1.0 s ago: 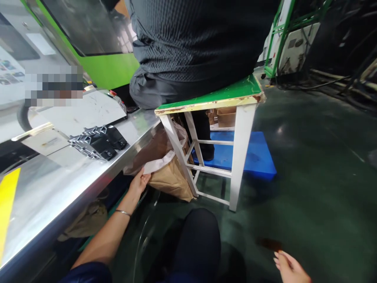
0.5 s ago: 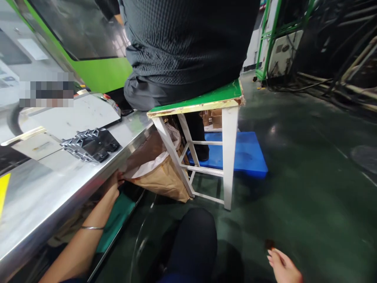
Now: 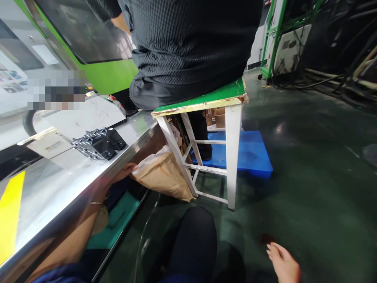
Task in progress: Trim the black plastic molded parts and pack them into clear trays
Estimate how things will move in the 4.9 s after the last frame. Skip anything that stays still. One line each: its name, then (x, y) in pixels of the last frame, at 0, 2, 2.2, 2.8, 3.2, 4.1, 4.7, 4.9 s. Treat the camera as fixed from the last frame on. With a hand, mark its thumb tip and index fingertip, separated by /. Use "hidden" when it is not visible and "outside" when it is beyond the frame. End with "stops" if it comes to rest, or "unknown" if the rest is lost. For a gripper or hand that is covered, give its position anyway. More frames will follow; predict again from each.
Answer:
brown paper sack: (164, 174) hidden (139, 135) hidden hidden hidden hidden hidden
amber film strip: (267, 239) (248, 231) (179, 240) hidden hidden hidden outside outside
right hand: (267, 243)/(267, 244) (256, 244)/(252, 254) outside unknown

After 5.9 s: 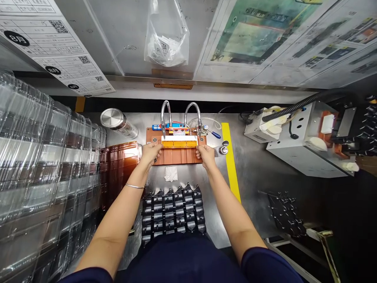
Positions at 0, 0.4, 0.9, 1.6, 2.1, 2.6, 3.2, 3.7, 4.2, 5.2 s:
black plastic molded part: hidden hidden hidden (181, 158) (180, 146) (179, 143) (179, 167) (175, 214) hidden hidden
blue-handled valve lever: (216, 134) (216, 134) (216, 134) (216, 134) (216, 134) (221, 128) (217, 127) stops
left hand: (162, 145)/(160, 148) (163, 145)/(160, 148) (158, 149)/(156, 152) (174, 174)/(175, 167) (174, 154)/(177, 149) (174, 154)/(176, 150) (169, 178)/(162, 169) (157, 267)/(170, 267) unknown
right hand: (197, 147)/(199, 149) (197, 147)/(199, 150) (201, 168)/(204, 170) (187, 170)/(182, 162) (210, 139)/(210, 134) (220, 131)/(214, 130) (198, 178)/(199, 161) outside/(161, 282) (159, 257)/(153, 244) (128, 203)/(123, 193)

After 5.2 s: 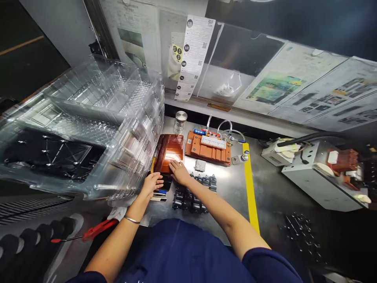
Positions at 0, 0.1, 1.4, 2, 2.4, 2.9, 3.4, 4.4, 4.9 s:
amber film strip: hidden hidden hidden (182, 162) (213, 167) (248, 169) (247, 165) (217, 145) (216, 143)
left hand: (162, 174)/(160, 174) (162, 173)/(161, 172) (175, 169)/(177, 168) (172, 164)/(171, 166) (164, 161)/(163, 164) (202, 154)/(199, 151) (245, 145)/(248, 148) (205, 142)/(203, 144) (203, 141)/(201, 141)
right hand: (172, 172)/(170, 165) (173, 170)/(170, 167) (175, 168)/(172, 168) (186, 162)/(185, 164) (231, 169)/(230, 171) (254, 179)/(248, 178) (251, 174)/(245, 173) (227, 151)/(228, 153) (226, 149)/(228, 151)

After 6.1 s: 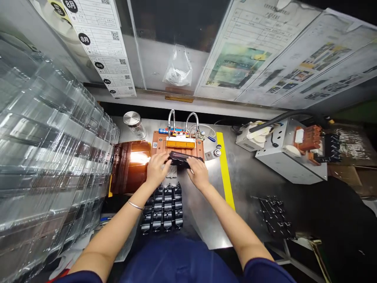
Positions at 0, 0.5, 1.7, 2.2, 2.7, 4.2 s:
black plastic molded part: (183, 160) (181, 146) (178, 169) (140, 175) (138, 180) outside
small white cloth: (172, 171) (172, 171) hidden (171, 171) (147, 191) (182, 172)
left hand: (170, 161)/(170, 157) (173, 151)/(176, 149) (167, 178)/(166, 166) (137, 201)/(130, 198) (122, 212)/(119, 209) (13, 243)/(3, 212)
right hand: (190, 169)/(186, 161) (203, 145)/(203, 140) (195, 174)/(193, 163) (168, 175)/(172, 171) (150, 204)/(148, 192) unknown

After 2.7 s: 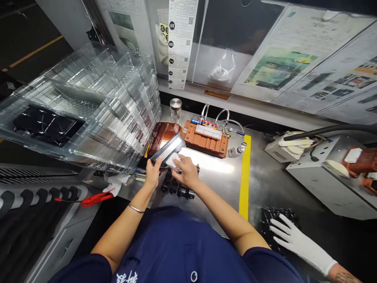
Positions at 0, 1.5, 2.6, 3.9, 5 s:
black plastic molded part: (168, 151) (79, 103) stops
small white cloth: (173, 161) (203, 160) stops
left hand: (161, 156)/(157, 158) (127, 133)/(123, 121) (153, 155)/(152, 155) (160, 161)/(161, 156) (165, 160)/(163, 157)

